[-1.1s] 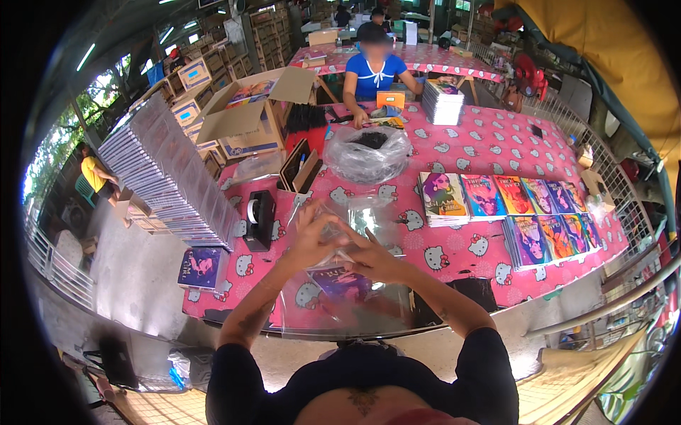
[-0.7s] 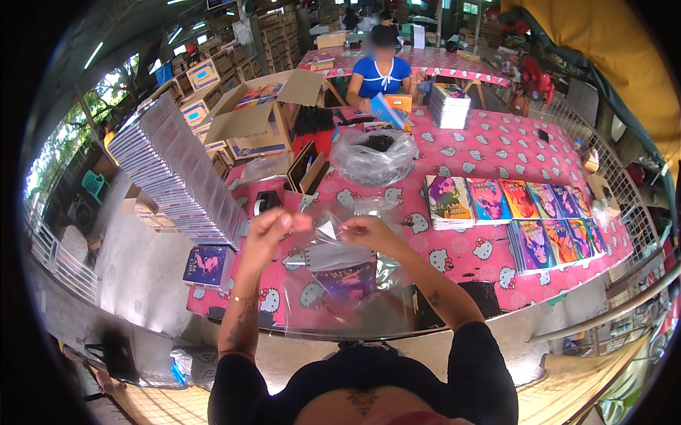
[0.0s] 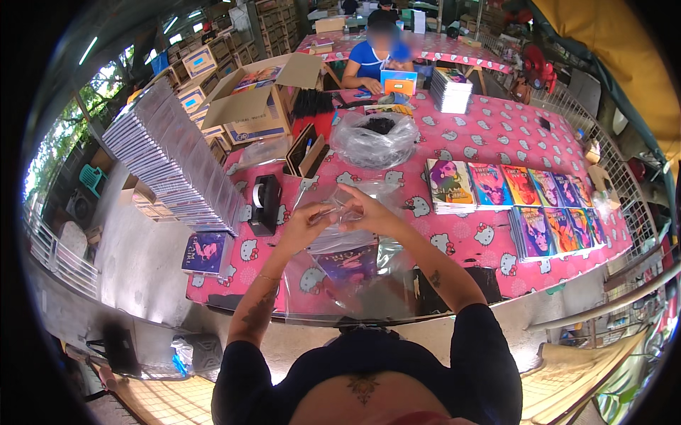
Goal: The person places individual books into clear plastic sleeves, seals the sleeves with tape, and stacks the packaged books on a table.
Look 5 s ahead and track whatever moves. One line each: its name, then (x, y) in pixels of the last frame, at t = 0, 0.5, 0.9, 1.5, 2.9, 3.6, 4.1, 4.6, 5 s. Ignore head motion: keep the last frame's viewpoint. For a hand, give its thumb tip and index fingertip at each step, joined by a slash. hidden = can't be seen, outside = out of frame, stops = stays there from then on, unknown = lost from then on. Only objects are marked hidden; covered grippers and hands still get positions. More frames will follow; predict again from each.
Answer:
left hand: (332, 218)/(335, 209) (330, 219)/(331, 196) (326, 250)/(329, 222) (327, 241)/(327, 223) (255, 217)/(253, 218) (248, 223)/(249, 222) (257, 222)/(254, 221) (338, 236)/(346, 234) (313, 258)/(312, 233)
right hand: (342, 227)/(339, 188) (340, 219)/(336, 193) (356, 250)/(345, 217) (346, 234)/(343, 222) (347, 225)/(347, 215) (349, 226)/(344, 199) (354, 224)/(351, 199) (350, 228)/(349, 199) (369, 257)/(377, 221)

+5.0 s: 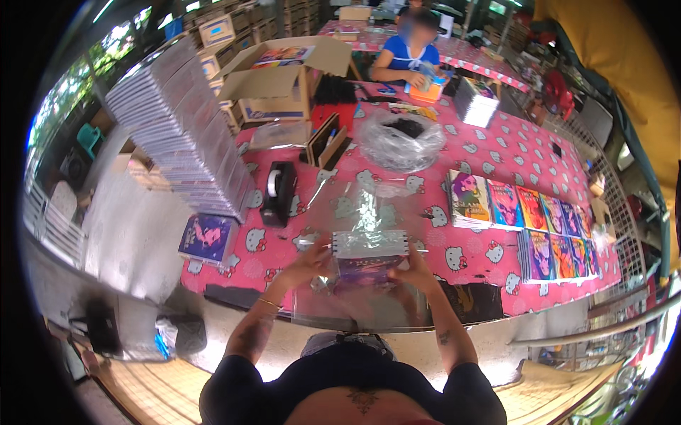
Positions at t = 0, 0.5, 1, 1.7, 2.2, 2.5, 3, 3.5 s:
stack of purple spiral notebooks: (369, 258) (236, 259) (205, 228) (221, 231) stops
clear plastic sleeve: (369, 253) (235, 259) (205, 228) (221, 231) stops
yellow, teal and purple notebook: (579, 257) (579, 257) (579, 257) (579, 257) (579, 257) (577, 263) (595, 238) (511, 302)
left hand: (333, 260)/(333, 233) (212, 264)/(212, 263) (194, 238)/(195, 252) (505, 321)/(512, 306) (564, 306)/(567, 301) (583, 292)/(586, 285) (585, 247)/(583, 237) (492, 301)/(490, 297)
right hand: (392, 266)/(403, 230) (334, 250)/(327, 236) (410, 279)/(406, 273) (519, 327)/(514, 321) (569, 285)/(567, 289) (573, 285)/(574, 289) (594, 264)/(601, 260) (605, 265)/(606, 255)

